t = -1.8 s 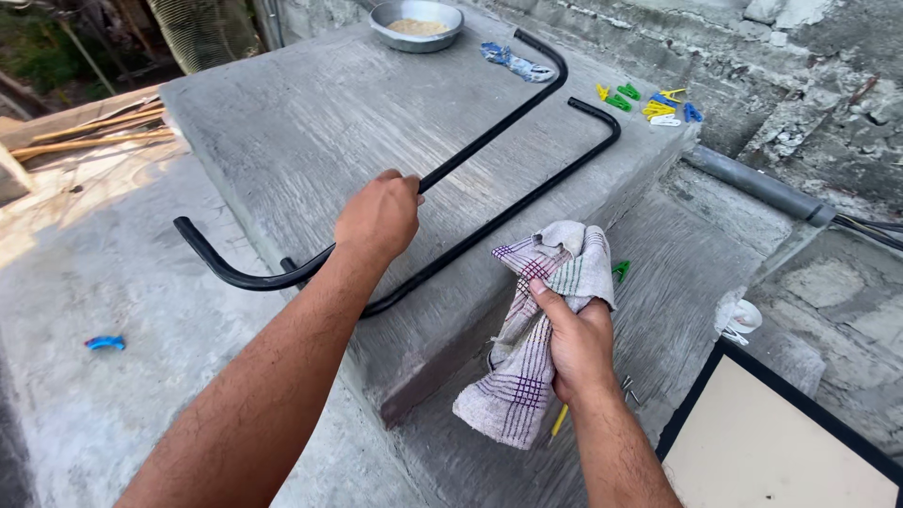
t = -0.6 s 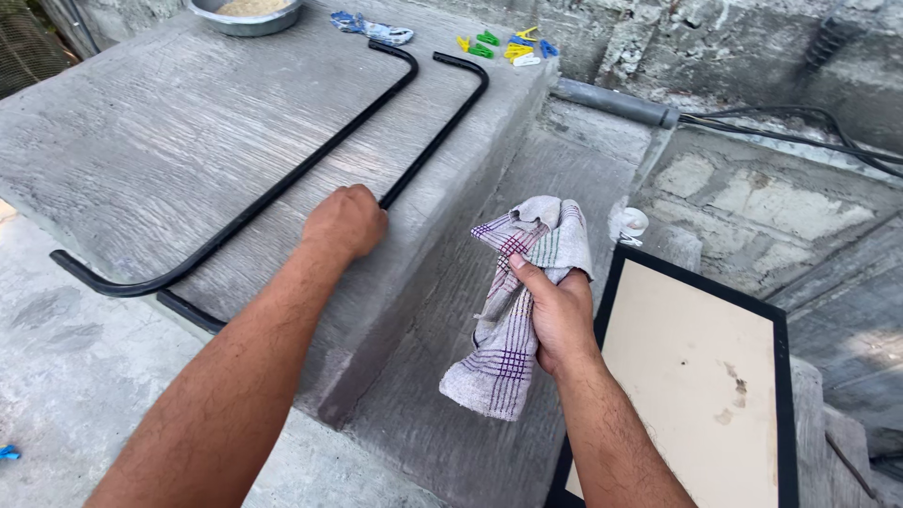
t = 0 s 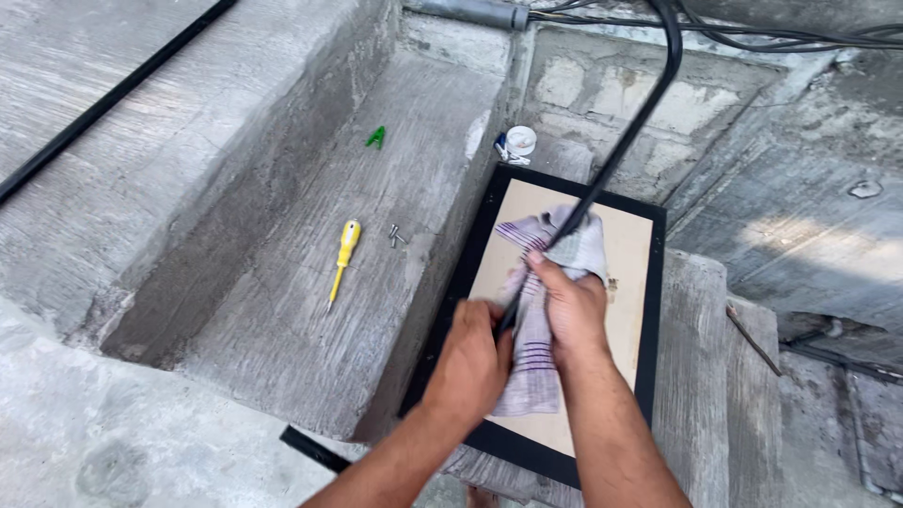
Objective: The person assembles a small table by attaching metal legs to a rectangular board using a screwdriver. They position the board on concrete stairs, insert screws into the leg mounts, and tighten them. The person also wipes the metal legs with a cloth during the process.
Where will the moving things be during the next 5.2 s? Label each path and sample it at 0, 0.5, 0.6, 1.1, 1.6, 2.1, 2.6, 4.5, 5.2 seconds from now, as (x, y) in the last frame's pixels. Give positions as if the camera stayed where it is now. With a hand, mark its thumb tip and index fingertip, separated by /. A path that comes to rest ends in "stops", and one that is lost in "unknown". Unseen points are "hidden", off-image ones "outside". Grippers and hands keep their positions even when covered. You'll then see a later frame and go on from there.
black bent metal table leg: (542, 260) (661, 429) (678, 457) (720, 479) outside (789, 463) (756, 440) (840, 263) (733, 276)
white cloth with purple checks: (547, 289) (652, 438) (672, 463) (740, 438) outside outside outside (788, 380) (766, 392)
left hand: (506, 333)/(496, 312) (597, 501)/(596, 481) outside (666, 504)/(648, 504) outside (747, 473)/(698, 461) (746, 447)/(701, 450) (775, 94)/(767, 149) (708, 249)/(707, 287)
right hand: (537, 260)/(534, 262) (664, 408)/(656, 410) (679, 428)/(671, 429) (752, 405)/(743, 403) outside outside outside (751, 413)/(772, 360) (743, 373)/(737, 365)

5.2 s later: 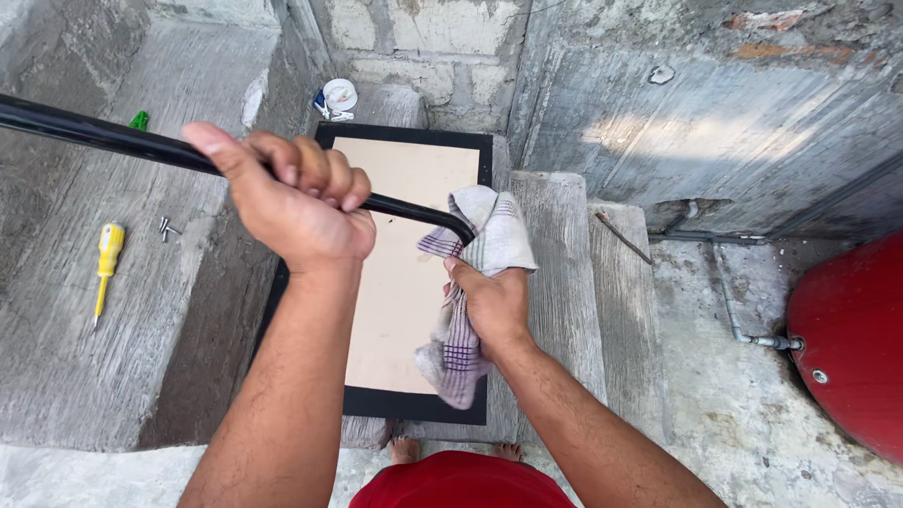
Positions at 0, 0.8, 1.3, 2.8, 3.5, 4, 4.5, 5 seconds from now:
black bent metal table leg: (240, 165) (249, 143) (180, 104) outside outside outside stops
white cloth with purple checks: (477, 275) (436, 313) (301, 255) (199, 171) (489, 294) (503, 301) (415, 260) (361, 271)
black rectangular board with beige underside: (388, 275) (388, 275) (388, 275) (388, 275) (374, 230) (383, 235) (292, 146) (246, 165)
left hand: (178, 139)/(280, 182) (200, 88)/(273, 157) (212, 175)/(208, 182) outside (315, 273)/(268, 253) (314, 244)/(303, 245) (230, 82)/(234, 75) (202, 112)/(192, 105)
right hand: (451, 262)/(455, 255) (393, 335)/(425, 264) (273, 285)/(287, 217) (174, 165)/(213, 116) (463, 294)/(488, 293) (480, 292)/(500, 291) (399, 246)/(401, 242) (348, 248)/(348, 252)

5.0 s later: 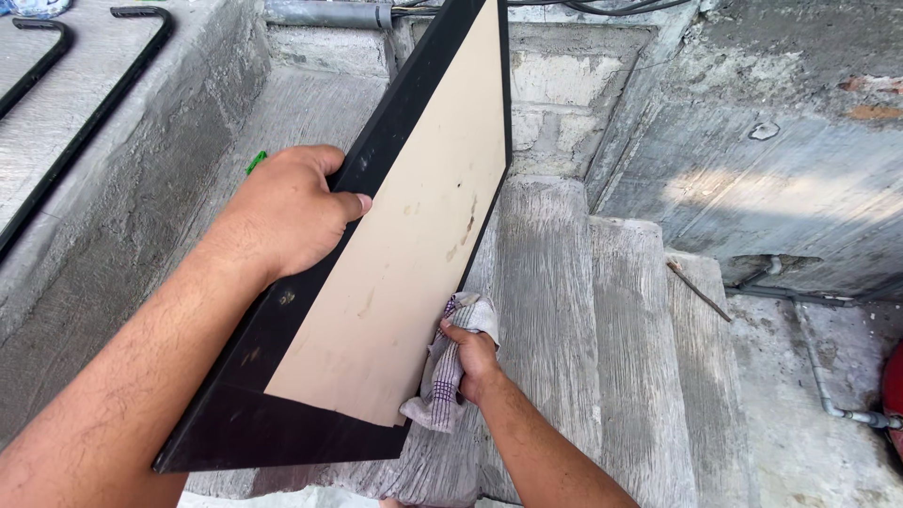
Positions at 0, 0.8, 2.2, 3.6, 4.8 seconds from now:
white cloth with purple checks: (454, 346) (334, 66) (388, 42) (574, 242) (666, 297)
black rectangular board with beige underside: (395, 254) (381, 242) (409, 219) (537, 312) (492, 266)
left hand: (364, 205)/(348, 197) (340, 217)/(347, 183) (398, 154)/(392, 125) (413, 353)/(391, 363) (343, 313)/(314, 344)
right hand: (444, 322)/(438, 324) (344, 116)/(360, 84) (408, 50)/(422, 26) (586, 310)/(603, 259) (627, 343)/(620, 324)

